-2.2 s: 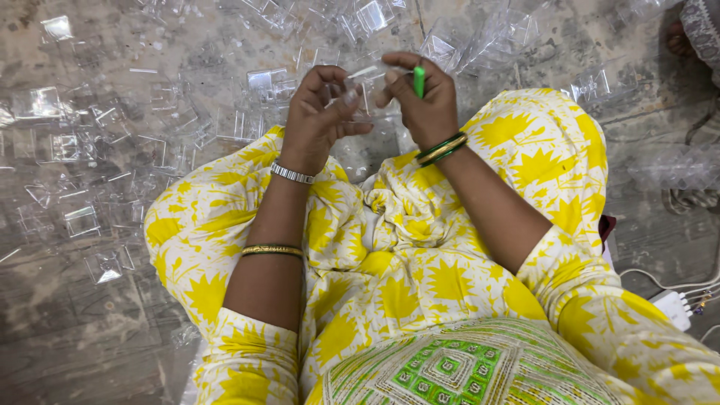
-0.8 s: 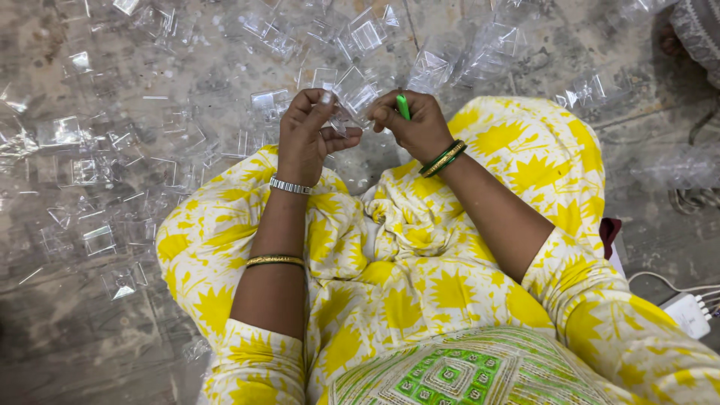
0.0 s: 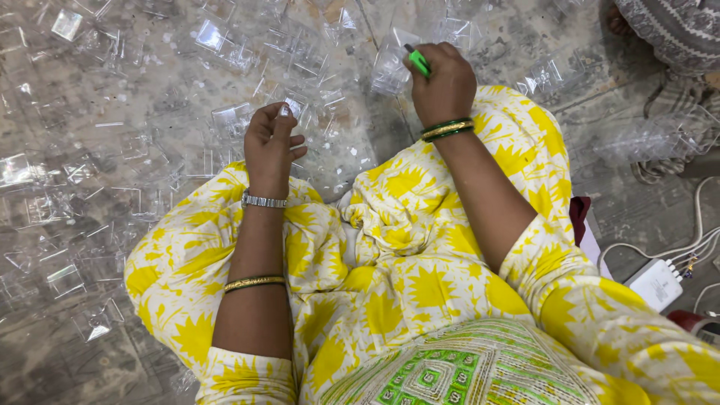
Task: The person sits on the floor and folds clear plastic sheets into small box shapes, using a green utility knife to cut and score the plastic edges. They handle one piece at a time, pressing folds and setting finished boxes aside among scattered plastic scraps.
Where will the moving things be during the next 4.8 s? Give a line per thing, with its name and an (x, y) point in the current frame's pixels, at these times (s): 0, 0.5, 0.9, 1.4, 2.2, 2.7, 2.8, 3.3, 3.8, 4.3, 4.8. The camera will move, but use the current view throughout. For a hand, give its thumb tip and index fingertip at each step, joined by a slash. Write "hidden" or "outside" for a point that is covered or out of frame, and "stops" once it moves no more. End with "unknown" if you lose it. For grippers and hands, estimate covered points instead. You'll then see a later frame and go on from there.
green utility knife: (419, 62) (342, 130) (336, 134) (360, 112) (332, 114) (315, 129) (315, 131) (321, 143) (345, 121) (343, 124) (348, 120)
clear plastic box: hidden (319, 146) (314, 141) (306, 119) (310, 142) (285, 129) (283, 129) (280, 131) (297, 112) (304, 118) (306, 117)
left hand: (288, 115)/(286, 106) (275, 116)/(268, 106) (281, 117)/(277, 112) (282, 116)/(291, 121) (277, 123)/(288, 144) (240, 121)/(259, 134) (236, 123)/(255, 129) (236, 119)/(255, 133) (272, 120)/(283, 120) (287, 124)/(293, 109) (296, 128)/(290, 110)
right hand: (407, 61)/(414, 54) (338, 133)/(329, 112) (334, 148)/(335, 134) (328, 110)/(331, 103) (329, 112)/(335, 111) (311, 125)/(321, 140) (311, 124)/(320, 145) (312, 123)/(319, 156) (313, 130)/(317, 86) (322, 136)/(328, 126) (324, 128)/(336, 118)

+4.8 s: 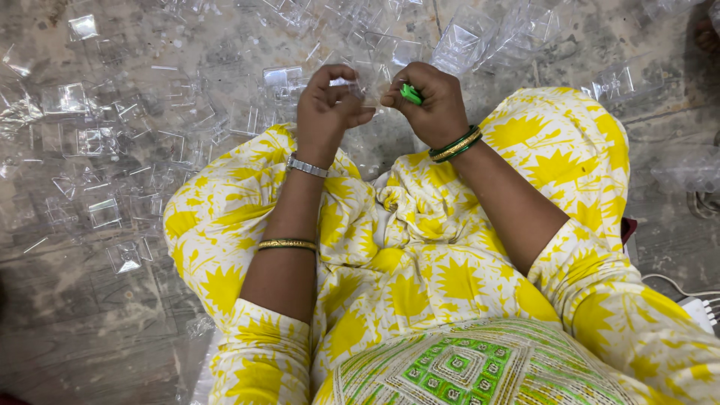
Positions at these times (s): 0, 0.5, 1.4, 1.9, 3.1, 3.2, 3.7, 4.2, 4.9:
green utility knife: (411, 94) (405, 103) (395, 109) (412, 94) (409, 105) (408, 104) (387, 132) (393, 129) (518, 37)
clear plastic box: (367, 85) (371, 82) (357, 90) (360, 90) (354, 77) (355, 74) (359, 78) (368, 72) (485, 41)
left hand: (354, 96)/(351, 76) (361, 106)/(355, 98) (349, 96)/(349, 103) (349, 96)/(354, 103) (341, 76)/(348, 100) (336, 70)/(350, 94) (337, 85)/(332, 66) (332, 83)/(333, 68) (332, 74)/(342, 93)
right hand: (384, 100)/(398, 91) (381, 110)/(394, 98) (384, 109)/(392, 102) (390, 103)/(401, 94) (390, 92)/(374, 104) (390, 90)/(375, 100) (368, 107)/(342, 104) (374, 104)/(352, 107) (494, 33)/(498, 32)

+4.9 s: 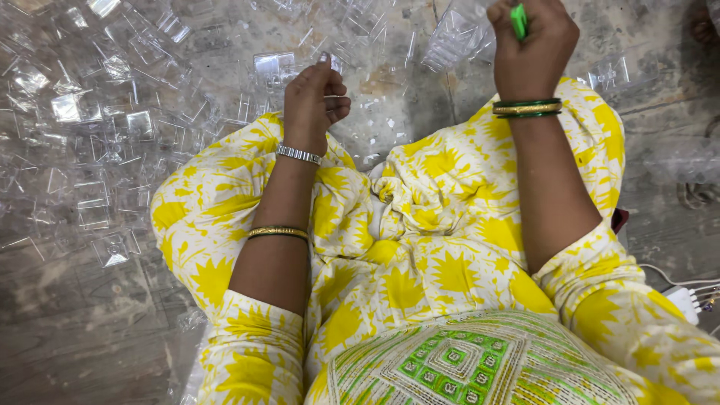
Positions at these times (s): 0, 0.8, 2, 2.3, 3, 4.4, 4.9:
green utility knife: (519, 21) (450, 82) (342, 131) (333, 132) (339, 140) (379, 124) (410, 141)
clear plastic box: (485, 25) (438, 47) hidden hidden hidden hidden hidden
clear plastic box: hidden hidden hidden hidden (322, 127) (324, 109) (351, 111)
left hand: (326, 58)/(336, 79) (325, 79)/(325, 94) (176, 166)/(153, 145) (172, 164)/(133, 128) (230, 99)/(182, 67) (298, 95)/(291, 96) (326, 136)/(316, 111)
right hand: (494, 17)/(498, 16) (430, 78)/(437, 60) (326, 141)/(319, 108) (318, 143)/(309, 104) (332, 146)/(333, 131) (342, 130)/(341, 94) (409, 88)/(372, 90)

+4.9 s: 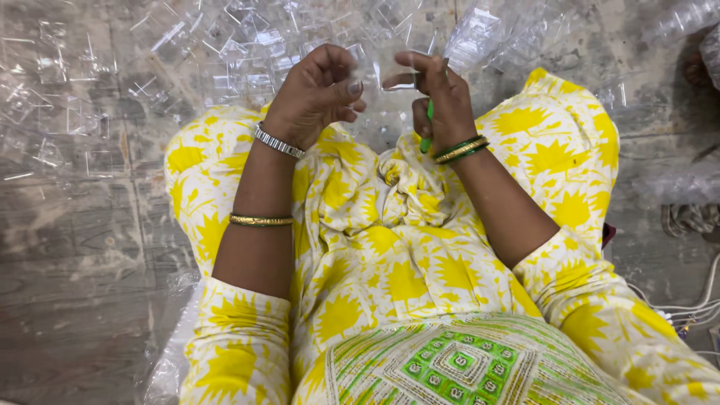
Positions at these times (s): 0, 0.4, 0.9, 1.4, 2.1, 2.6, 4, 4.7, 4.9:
green utility knife: (431, 109) (427, 104) (419, 110) (404, 114) (415, 143) (449, 99) (506, 40) (390, 111) (390, 111)
clear plastic box: (382, 70) (372, 84) (365, 76) (380, 70) (356, 79) (393, 76) (509, 8) hidden hidden
left hand: (358, 85)/(351, 64) (352, 70)/(345, 76) (349, 55)/(339, 99) (352, 78)/(356, 83) (354, 80)/(361, 79) (371, 95)/(367, 70) (345, 68)/(338, 55) (316, 46)/(310, 34) (312, 42)/(309, 33)
right hand: (438, 54)/(401, 59) (394, 93)/(385, 95) (401, 84)/(393, 100) (381, 106)/(382, 91) (387, 116)/(369, 104) (425, 71)/(414, 70) (507, 31)/outside (411, 79)/(422, 76) (417, 73)/(429, 60)

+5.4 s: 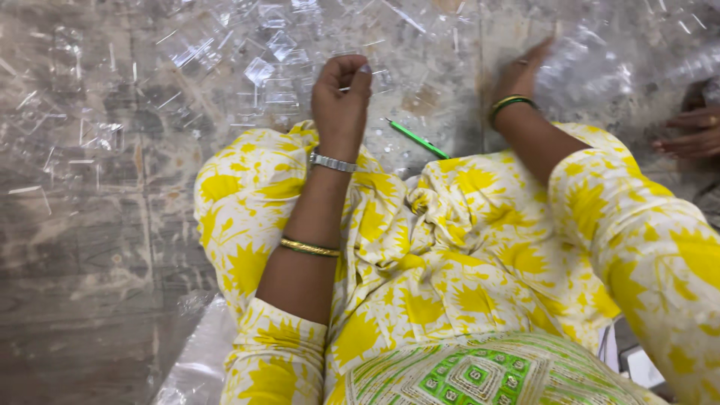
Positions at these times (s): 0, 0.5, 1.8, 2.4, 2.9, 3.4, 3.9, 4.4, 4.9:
green utility knife: (419, 139) (419, 139) (419, 139) (419, 139) (430, 118) (459, 110) (494, 78) (404, 71) (436, 110)
stack of nested clear plastic boxes: (568, 68) (624, 73) (619, 77) stops
clear plastic box: hidden hidden (409, 109) (383, 95) (386, 92) (395, 106) (489, 79) (466, 94) hidden
clear plastic box: hidden hidden hidden hidden hidden hidden hidden (383, 80) (401, 95)
left hand: (365, 70)/(363, 63) (367, 60)/(365, 54) (398, 86)/(404, 95) (388, 70)/(386, 86) (365, 58)/(399, 71) (371, 61)/(396, 92) (351, 50)/(348, 54) (342, 43)/(335, 46) (383, 48)/(384, 70)
right hand: (517, 73)/(535, 44) (569, 88)/(589, 61) (431, 96)/(417, 89) (419, 128)/(421, 123) (428, 122)/(438, 117) (436, 124)/(451, 100) (489, 90)/(503, 94) (398, 73)/(399, 61) (413, 98)/(408, 102)

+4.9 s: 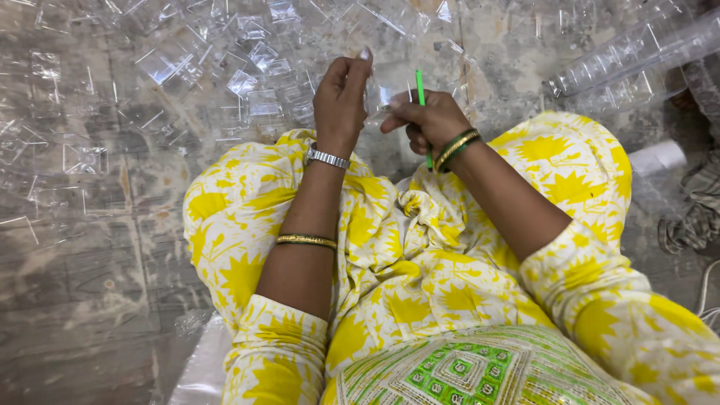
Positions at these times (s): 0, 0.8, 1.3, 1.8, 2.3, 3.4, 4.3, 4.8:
green utility knife: (423, 113) (457, 92) (430, 113) (438, 110) (521, 68) (538, 53) (354, 81) (441, 80)
clear plastic box: (386, 101) (411, 102) (390, 97) (406, 104) (491, 80) (508, 77) (494, 80) (494, 80)
clear plastic box: hidden hidden hidden hidden hidden hidden (343, 68) (441, 73)
left hand: (365, 56)/(367, 77) (390, 67)/(387, 100) (368, 62)/(355, 91) (374, 60)/(373, 96) (355, 66)/(371, 97) (375, 72)/(366, 82) (319, 61)/(295, 46) (352, 59)/(342, 56)
right hand: (399, 103)/(393, 107) (427, 92)/(427, 92) (404, 110)/(411, 120) (412, 109)/(410, 106) (499, 74)/(495, 69) (525, 66)/(538, 51) (357, 100)/(350, 61) (414, 84)/(414, 85)

